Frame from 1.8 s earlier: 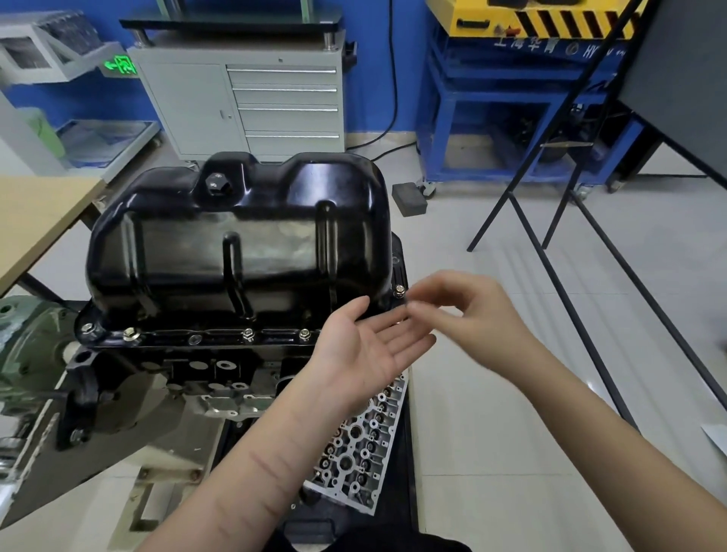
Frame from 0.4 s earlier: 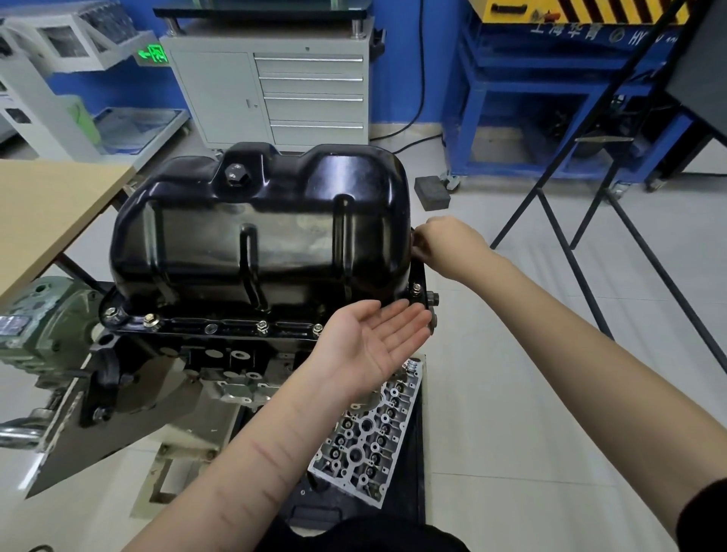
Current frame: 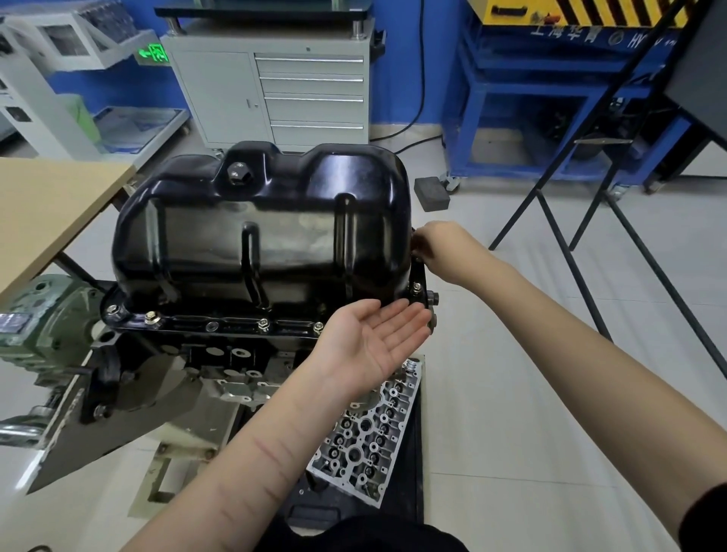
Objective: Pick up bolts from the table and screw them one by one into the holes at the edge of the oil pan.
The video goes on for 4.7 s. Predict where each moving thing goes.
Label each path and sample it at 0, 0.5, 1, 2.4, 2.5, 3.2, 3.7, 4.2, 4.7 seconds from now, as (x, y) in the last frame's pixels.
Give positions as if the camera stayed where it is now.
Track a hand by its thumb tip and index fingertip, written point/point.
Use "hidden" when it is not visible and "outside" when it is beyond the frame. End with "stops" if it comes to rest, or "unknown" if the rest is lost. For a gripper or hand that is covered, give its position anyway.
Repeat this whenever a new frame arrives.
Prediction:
left hand: (386, 304)/(413, 309) (383, 304)/(412, 309) (382, 304)/(411, 311) (178, 287)/(176, 288) (68, 318)/(52, 322) outside outside outside outside
right hand: (418, 244)/(417, 248) (411, 246)/(421, 246) (408, 245)/(419, 246) (163, 258)/(144, 263) (26, 312)/outside outside outside outside outside

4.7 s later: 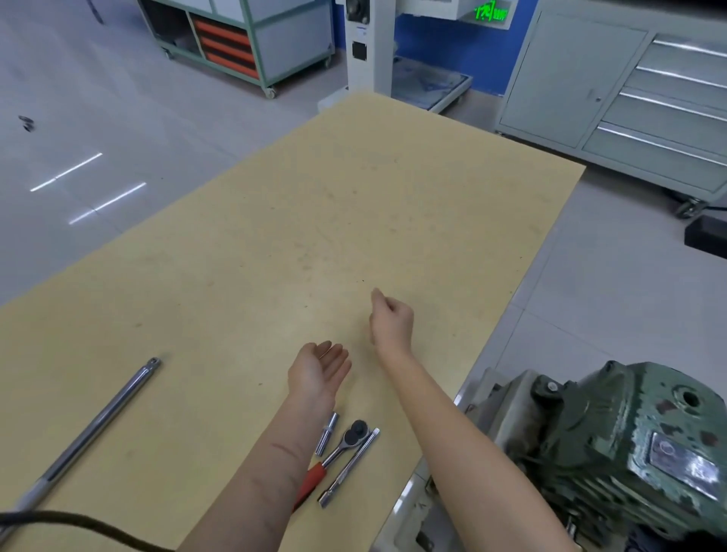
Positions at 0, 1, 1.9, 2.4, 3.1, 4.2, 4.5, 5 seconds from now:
left hand: (319, 345)/(336, 344) outside unknown
right hand: (374, 290)/(383, 315) outside unknown

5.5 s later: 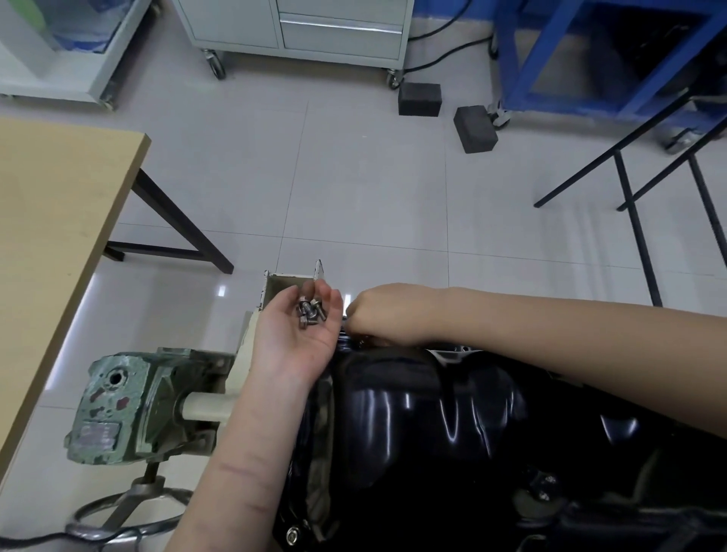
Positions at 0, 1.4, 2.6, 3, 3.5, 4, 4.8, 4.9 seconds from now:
handful of short metal bolts: (310, 311) (317, 305) (317, 309) (321, 309) (320, 307) (320, 308) (353, 274) (357, 273)
left hand: (303, 282)/(312, 282) (313, 276)/(324, 273) (312, 281)/(323, 277) (314, 281)/(327, 277) (318, 278)/(328, 273) (317, 278)/(329, 274) (345, 243)/(380, 242) (348, 242)/(385, 242)
right hand: (360, 324)/(349, 321) (360, 320)/(350, 322) (359, 317)/(349, 319) (353, 318)/(341, 319) (356, 318)/(354, 320) (354, 320)/(346, 319) (365, 263)/(354, 255) (367, 269)/(362, 260)

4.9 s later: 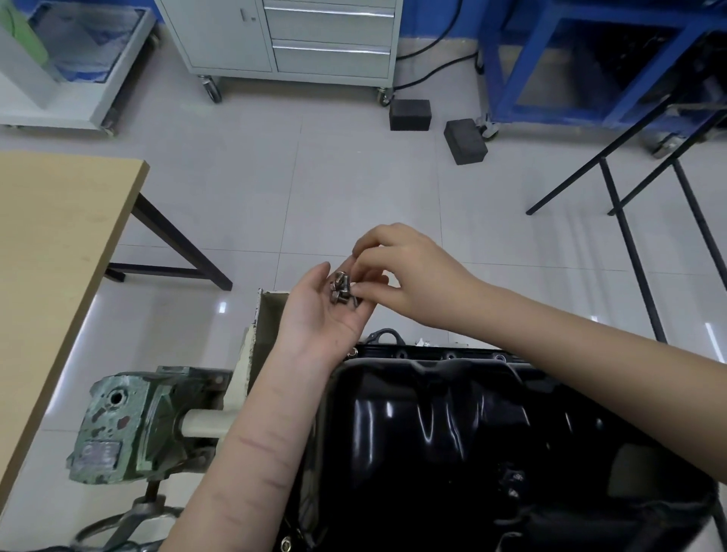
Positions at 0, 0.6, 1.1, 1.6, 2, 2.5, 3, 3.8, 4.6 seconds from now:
short metal bolt: hidden (348, 301) (406, 344) (400, 355) (401, 357) (401, 357) hidden hidden hidden
left hand: (333, 260)/(365, 260) (334, 261)/(359, 253) (328, 274)/(347, 267) (337, 277)/(359, 273) stops
right hand: (349, 285)/(345, 277) (353, 302)/(350, 295) (407, 339)/(399, 339) (399, 345)/(401, 341) (401, 347)/(402, 342) (394, 346)/(398, 343) (397, 340)/(395, 343) (391, 347)/(390, 346) (397, 342)/(393, 344)

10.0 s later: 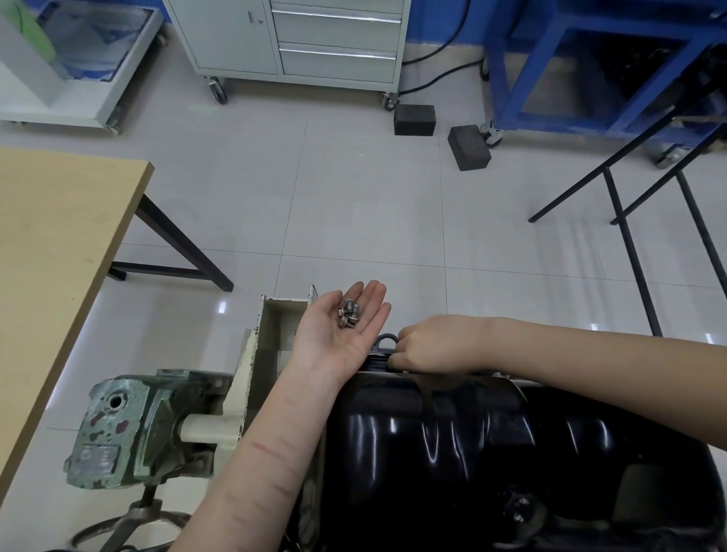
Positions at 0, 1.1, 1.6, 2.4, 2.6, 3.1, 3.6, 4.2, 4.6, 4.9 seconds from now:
handful of short metal bolts: (349, 313) (351, 314) (357, 311) (372, 312) (369, 313) (409, 290) (429, 297) (456, 278) (461, 275) (462, 274)
short metal bolt: hidden (459, 367) (466, 329) (626, 370) (595, 358) (558, 342) (548, 335) (567, 371) (557, 375) (555, 373)
left hand: (349, 289)/(371, 286) (353, 291)/(374, 288) (359, 288)/(381, 286) (379, 289)/(398, 289) (377, 288)/(395, 285) (411, 260)/(434, 259) (433, 270)/(452, 270) (462, 256)/(486, 255) (466, 249)/(491, 248) (468, 248)/(491, 248)
right hand: (403, 358)/(399, 356) (463, 362)/(458, 358) (467, 325)/(468, 323) (630, 366)/(624, 377) (597, 356)/(596, 365) (553, 343)/(560, 345) (545, 337)/(546, 332) (568, 368)/(559, 362) (561, 367)/(550, 365) (554, 358)/(542, 354)

